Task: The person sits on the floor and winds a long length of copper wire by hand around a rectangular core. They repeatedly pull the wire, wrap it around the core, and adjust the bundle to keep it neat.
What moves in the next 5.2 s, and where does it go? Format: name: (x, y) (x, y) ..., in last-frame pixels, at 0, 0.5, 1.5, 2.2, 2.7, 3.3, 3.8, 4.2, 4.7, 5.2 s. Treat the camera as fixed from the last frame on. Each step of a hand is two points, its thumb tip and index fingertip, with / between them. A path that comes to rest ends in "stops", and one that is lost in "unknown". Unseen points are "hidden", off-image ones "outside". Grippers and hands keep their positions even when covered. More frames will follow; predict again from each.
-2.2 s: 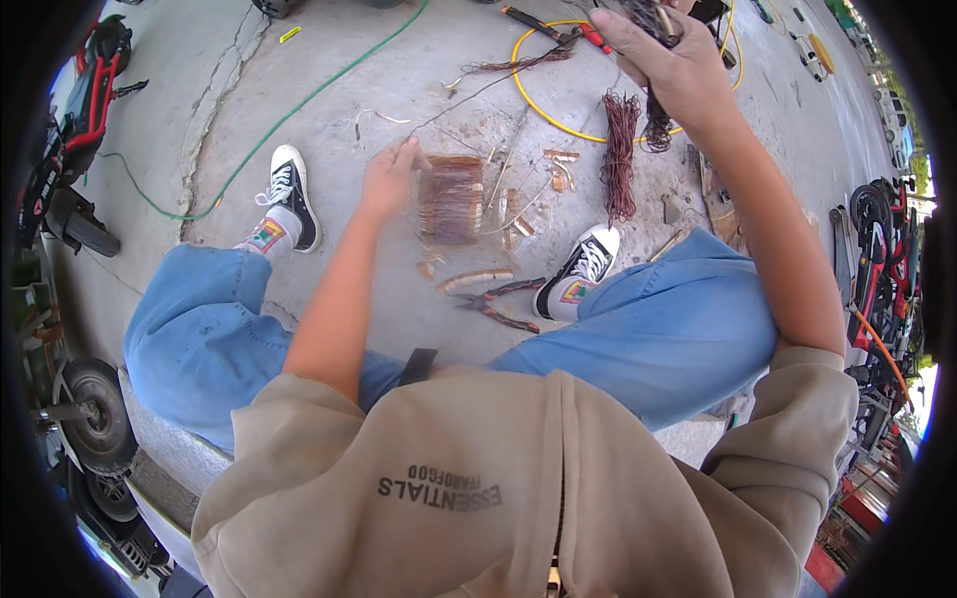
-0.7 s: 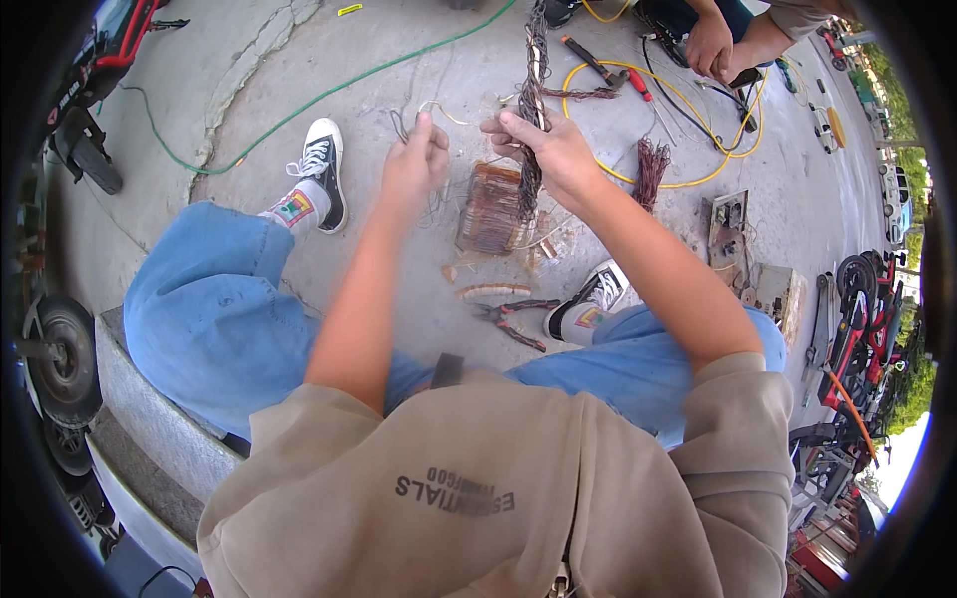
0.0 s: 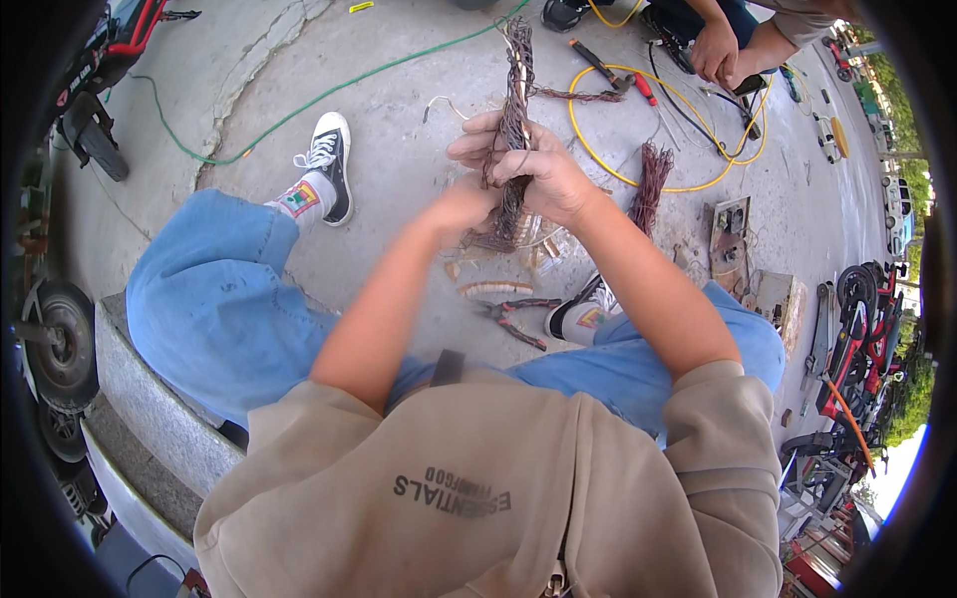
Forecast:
twisted bundle of copper wire: (514, 132) (528, 129) (550, 115) (450, 143) (456, 160) (409, 137) (424, 142) (405, 162) (446, 146) (468, 141)
left hand: (509, 186)/(516, 190) (504, 177)/(510, 189) (398, 137)/(421, 143) (410, 80)/(450, 97) (477, 72)/(467, 99) (357, 99)/(370, 110) (407, 69)/(409, 94) (363, 80)/(368, 108) (464, 74)/(436, 108) (521, 78)/(490, 94)
right hand: (501, 176)/(466, 126) (507, 131)/(488, 108) (528, 88)/(521, 115) (430, 170)/(451, 166) (452, 155)/(432, 164) (417, 176)/(435, 135) (539, 90)/(539, 108) (470, 133)/(495, 106) (427, 179)/(435, 157) (438, 166)/(442, 169)

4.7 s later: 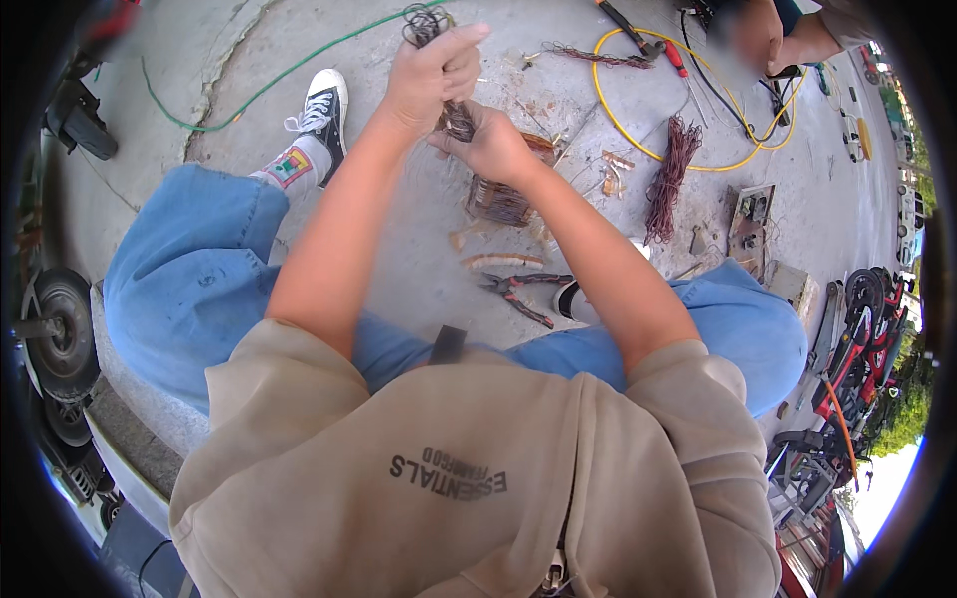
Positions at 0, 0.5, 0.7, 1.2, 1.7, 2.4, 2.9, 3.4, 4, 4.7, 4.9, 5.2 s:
twisted bundle of copper wire: (453, 111) (479, 105) (470, 91) (457, 116) (426, 126) (430, 153) (446, 95) (426, 118) (437, 119) (471, 158) (474, 162) (541, 179)
left hand: (477, 29)/(442, 68) (545, 36)/(507, 53) (494, 6)/(461, 32) (454, 26)/(419, 61) (412, 52)/(408, 126) (425, 174)/(419, 176) (403, 95)/(408, 78) (411, 137)/(386, 122) (428, 126)/(432, 107) (469, 163)/(465, 155) (472, 162)/(469, 157) (464, 164)/(463, 165)
right hand: (430, 145)/(441, 120) (443, 131)/(448, 135) (453, 121)/(462, 114) (443, 154)/(466, 134) (446, 163)/(456, 154) (472, 134)/(458, 110) (450, 118)/(468, 103) (444, 135)/(461, 135) (450, 134)/(459, 121) (559, 164)/(550, 164) (545, 173)/(533, 179) (546, 169)/(533, 173)

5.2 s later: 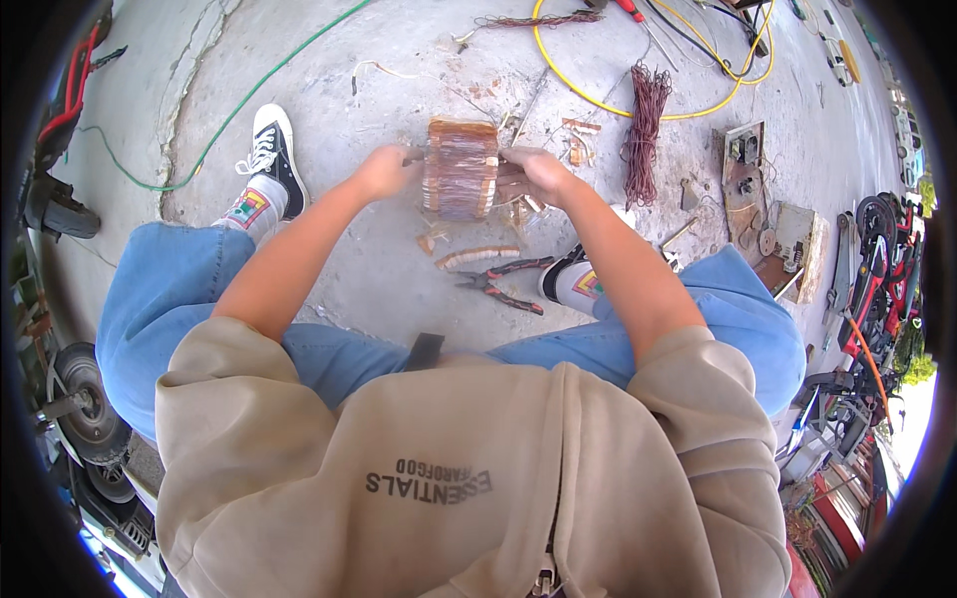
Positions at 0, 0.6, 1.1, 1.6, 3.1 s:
twisted bundle of copper wire: (502, 161) (499, 173) (534, 161) (668, 3) (354, 171)
left hand: (417, 164)/(419, 164) (382, 203)/(386, 182) (416, 150)/(421, 139) (450, 76)/(462, 89) (386, 142)/(379, 155)
right hand: (505, 150)/(494, 157) (533, 169)/(525, 173) (583, 181)/(604, 184) (613, 0)/(629, 6) (459, 96)/(467, 90)

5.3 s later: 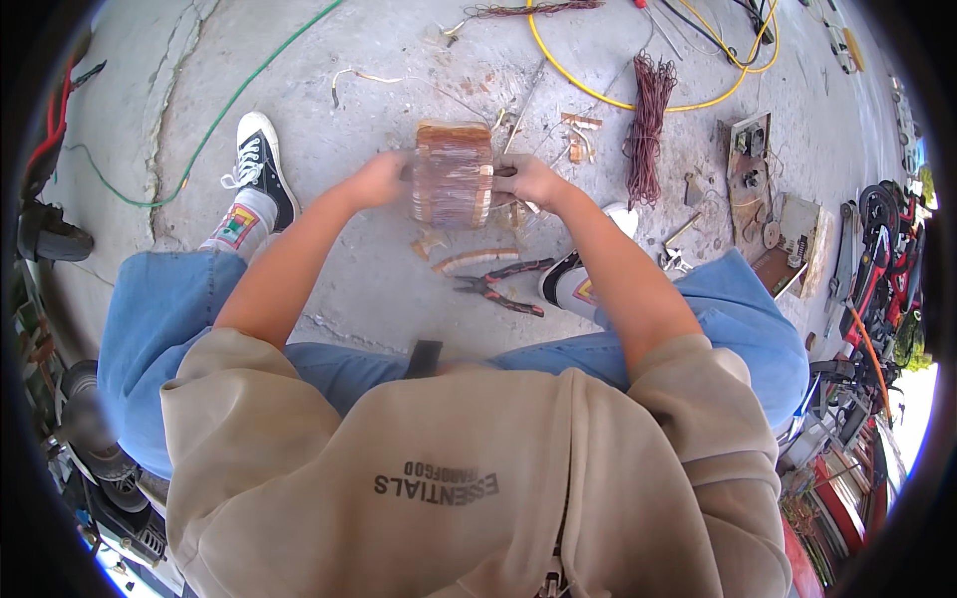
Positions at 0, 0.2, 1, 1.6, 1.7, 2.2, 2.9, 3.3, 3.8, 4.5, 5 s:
twisted bundle of copper wire: (501, 172) (500, 168) (883, 105) (322, 114) (317, 120) (386, 167) (409, 174) (496, 175) (400, 173) (516, 159) (725, 131)
left hand: (411, 189)/(416, 170) (396, 158)/(397, 135) (454, 48)/(460, 76) (210, 135)/(196, 149) (187, 122)/(140, 136) (366, 183)/(356, 173) (396, 197)/(387, 190) (409, 193)/(413, 189) (395, 181)/(397, 171) (402, 121)/(391, 103) (511, 155)/(510, 119)
right hand: (483, 171)/(478, 174) (523, 168)/(532, 183) unknown

